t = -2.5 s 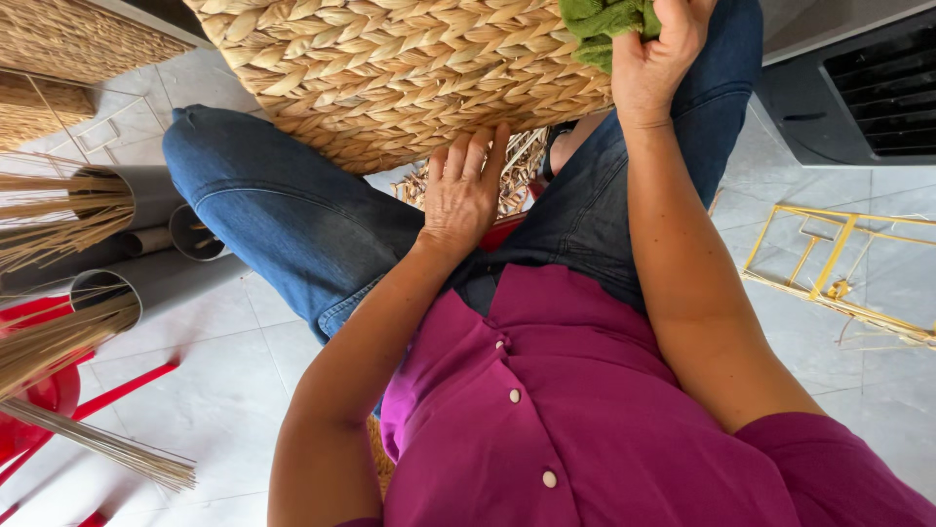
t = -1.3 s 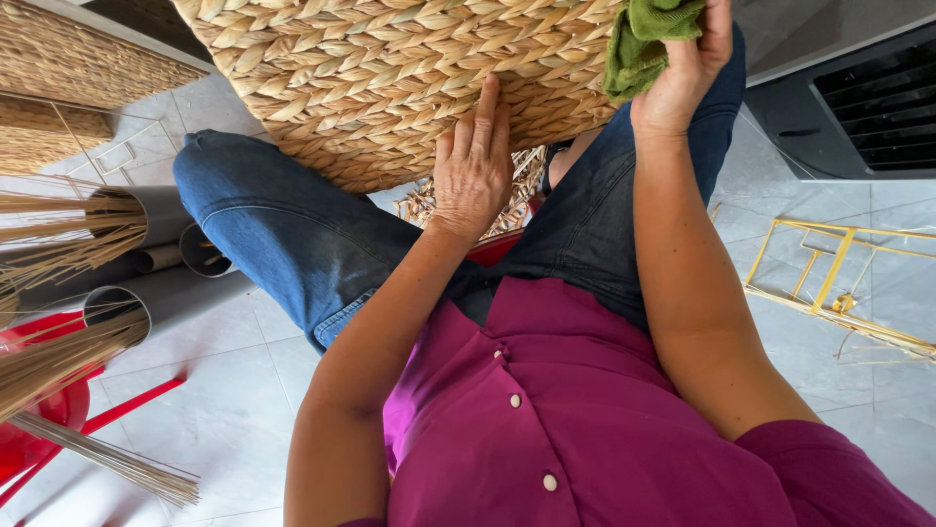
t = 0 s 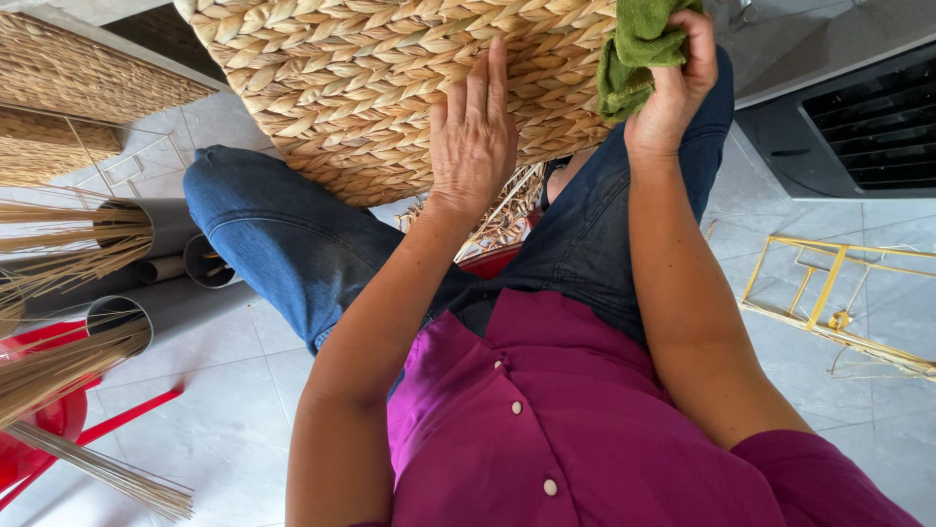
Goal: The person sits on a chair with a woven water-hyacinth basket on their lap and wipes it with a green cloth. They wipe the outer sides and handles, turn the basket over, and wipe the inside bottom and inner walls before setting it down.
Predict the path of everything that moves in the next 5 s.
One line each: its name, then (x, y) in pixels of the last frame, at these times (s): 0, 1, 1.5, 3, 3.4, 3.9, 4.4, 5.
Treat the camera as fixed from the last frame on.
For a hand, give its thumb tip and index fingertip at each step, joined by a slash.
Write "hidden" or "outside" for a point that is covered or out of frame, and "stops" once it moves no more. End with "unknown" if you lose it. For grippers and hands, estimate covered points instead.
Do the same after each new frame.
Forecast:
woven water-hyacinth basket: (409, 83) (414, 66) (418, 52) (460, 61) (473, 54) (465, 71) (450, 68) (444, 81)
green cloth: (638, 53) (654, 35) (661, 21) (580, 35) (355, 136) (603, 82) (360, 137) (522, 53)
left hand: (503, 116)/(486, 45) (506, 73)/outside (507, 43)/outside (262, 86)/(280, 50) (281, 95)/(278, 46) (277, 97)/(273, 46) (267, 110)/(259, 62) (279, 115)/(260, 69)
right hand: (653, 43)/(665, 32) (662, 38)/(675, 25) (666, 31)/(679, 15) (556, 94)/(551, 73) (393, 197)/(358, 181) (591, 119)/(588, 102) (394, 171)/(374, 166) (496, 105)/(482, 87)

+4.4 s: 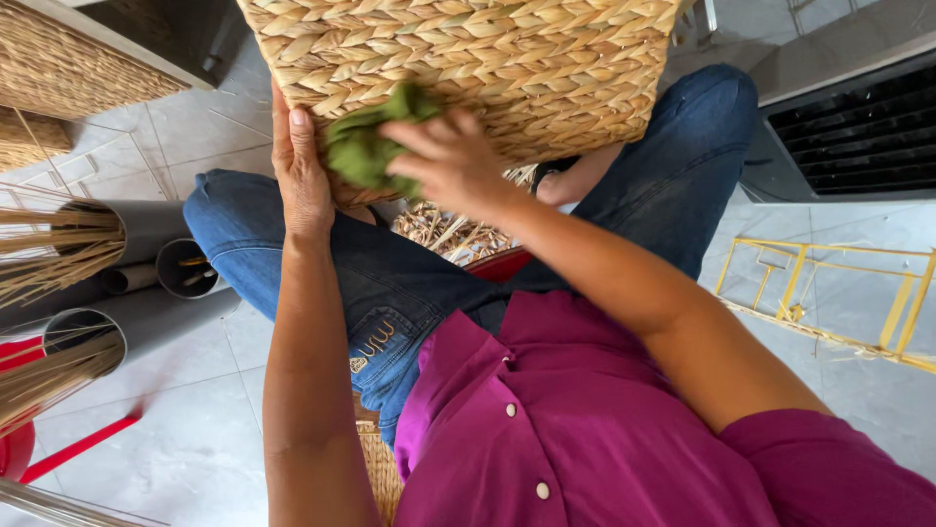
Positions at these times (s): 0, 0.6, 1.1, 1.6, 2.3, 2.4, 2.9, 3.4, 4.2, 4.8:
woven water-hyacinth basket: (468, 76) (462, 88) (458, 83) (454, 81) (454, 85) (454, 82) (452, 48) (448, 59) (443, 49) (453, 41)
green cloth: (377, 141) (533, 65) (438, 46) (561, 56) (606, 89) (610, 87) (374, 118) (608, 44) outside (329, 47)
left hand: (294, 112)/(280, 66) (305, 117)/(281, 72) (299, 115)/(270, 73) (299, 119)/(274, 75) (301, 118)/(277, 75) (300, 114)/(277, 72) (290, 114)/(271, 75) (300, 118)/(274, 78) (303, 123)/(272, 82) (298, 117)/(287, 83)
right hand: (408, 173)/(392, 168) (506, 112)/(496, 94) (475, 102)/(458, 101) (522, 110)/(514, 92) (592, 130)/(594, 124) (590, 122)/(594, 113) (386, 186)/(364, 171) (604, 69)/(601, 51) (617, 7)/outside (341, 126)/(292, 105)

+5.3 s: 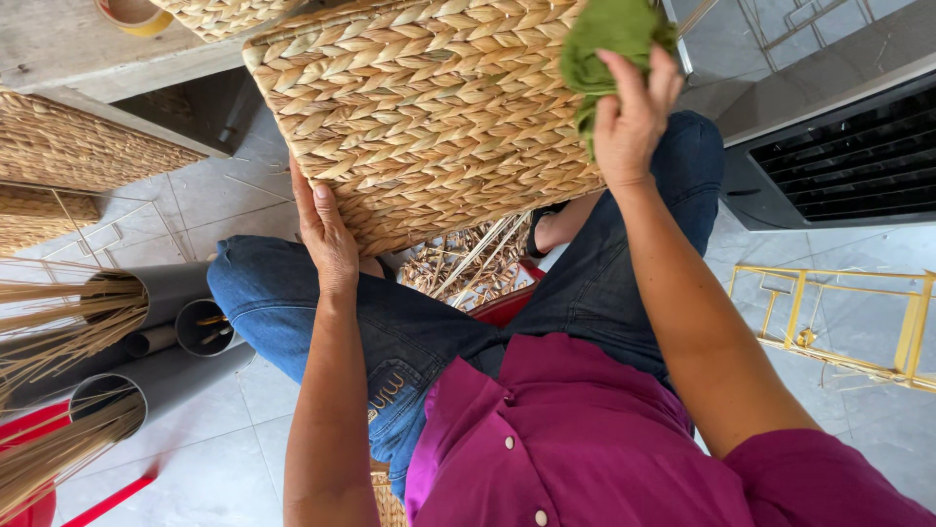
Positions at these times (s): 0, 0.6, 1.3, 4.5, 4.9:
woven water-hyacinth basket: (446, 114) (441, 107) (502, 77) (447, 152) (473, 202)
green cloth: (614, 51) (624, 131) (688, 136) hidden (438, 288)
left hand: (319, 184)/(293, 149) (305, 183)/(280, 150) (329, 212)/(312, 185) (369, 62)/(373, 16) (324, 132)/(337, 166)
right hand: (620, 97)/(605, 57) (620, 93)/(601, 98) (688, 66)/(656, 49) unknown

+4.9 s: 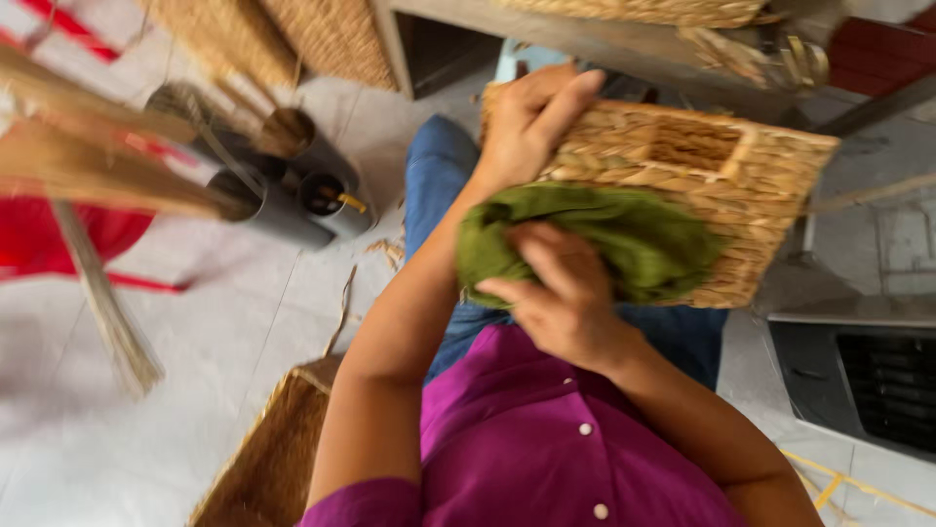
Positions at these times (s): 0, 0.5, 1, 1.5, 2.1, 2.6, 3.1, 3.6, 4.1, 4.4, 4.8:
woven water-hyacinth basket: (651, 198) (648, 202) (644, 183) (634, 189) (652, 200) (655, 207) (649, 202) (644, 212) (659, 203) (650, 208) (622, 201)
green cloth: (585, 242) (745, 232) (598, 207) (711, 189) (577, 258) (710, 247) (621, 218) (706, 208) (636, 249) (754, 226) (763, 232)
left hand: (591, 85)/(570, 118) (605, 88)/(581, 116) (583, 59)/(568, 102) (597, 72)/(576, 109) (575, 90)/(571, 108) (575, 76)/(546, 120) (559, 80)/(521, 125) (562, 79)/(538, 124) (578, 86)/(549, 122) (595, 79)/(570, 108) (771, 117)/(745, 101)
right hand: (527, 298)/(502, 276) (717, 266)/(719, 234) (533, 240)/(518, 198) (704, 239)/(703, 210) (549, 309)/(531, 293) (664, 280)/(663, 253) (583, 235)/(578, 204) (637, 247)/(626, 218) (581, 297)/(570, 270) (733, 254)/(745, 220) (771, 258)/(772, 237)

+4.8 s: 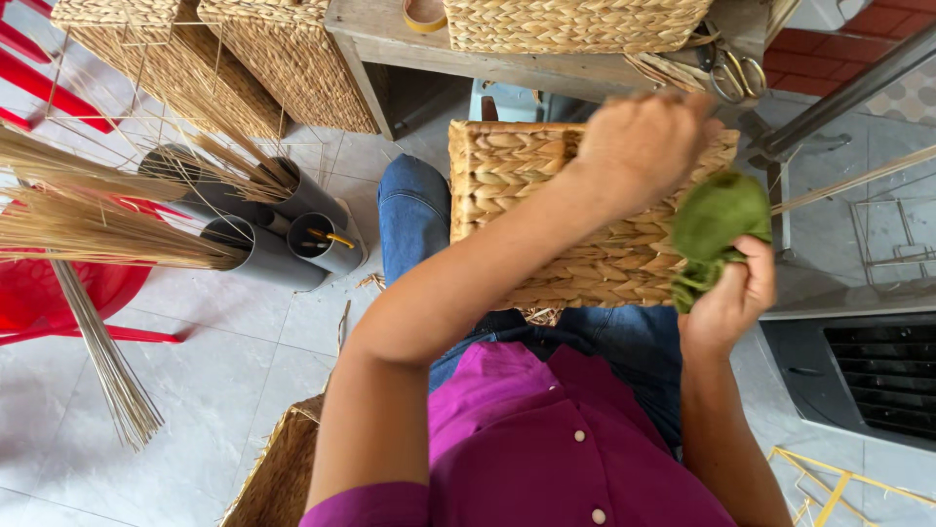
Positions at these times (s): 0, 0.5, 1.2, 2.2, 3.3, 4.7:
woven water-hyacinth basket: (585, 217) (521, 219) (600, 199) (576, 199) (569, 208) (567, 206)
green cloth: (720, 231) (706, 244) (782, 263) (649, 176) (664, 208) (657, 186)
left hand: (703, 129)/(679, 117) (592, 107)/(568, 117) (465, 85)/(476, 124) (429, 135)/(438, 156) stops
right hand: (730, 255)/(728, 236) (749, 251)/(741, 232) (823, 257)/(826, 232) (635, 207)/(616, 171) (647, 239)/(638, 207) (597, 218)/(575, 195)

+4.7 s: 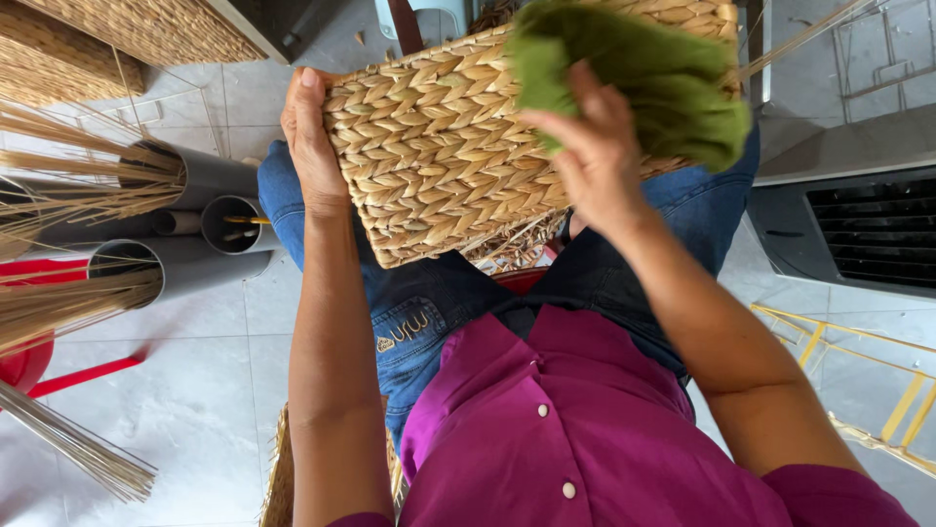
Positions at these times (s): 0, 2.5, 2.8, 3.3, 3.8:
woven water-hyacinth basket: (519, 129) (539, 114) (554, 114) (556, 143) (559, 128)
green cloth: (629, 81) (564, 117) (449, 176) (700, 99) (484, 161)
left hand: (307, 80)/(336, 104) (375, 50)/(366, 57) (378, 32)/(366, 59) (401, 87)/(393, 100) (391, 65)/(385, 76)
right hand: (557, 135)/(527, 113) (528, 175)/(509, 164) (418, 249)/(386, 221) (669, 126)/(667, 88) (456, 209)/(418, 187)

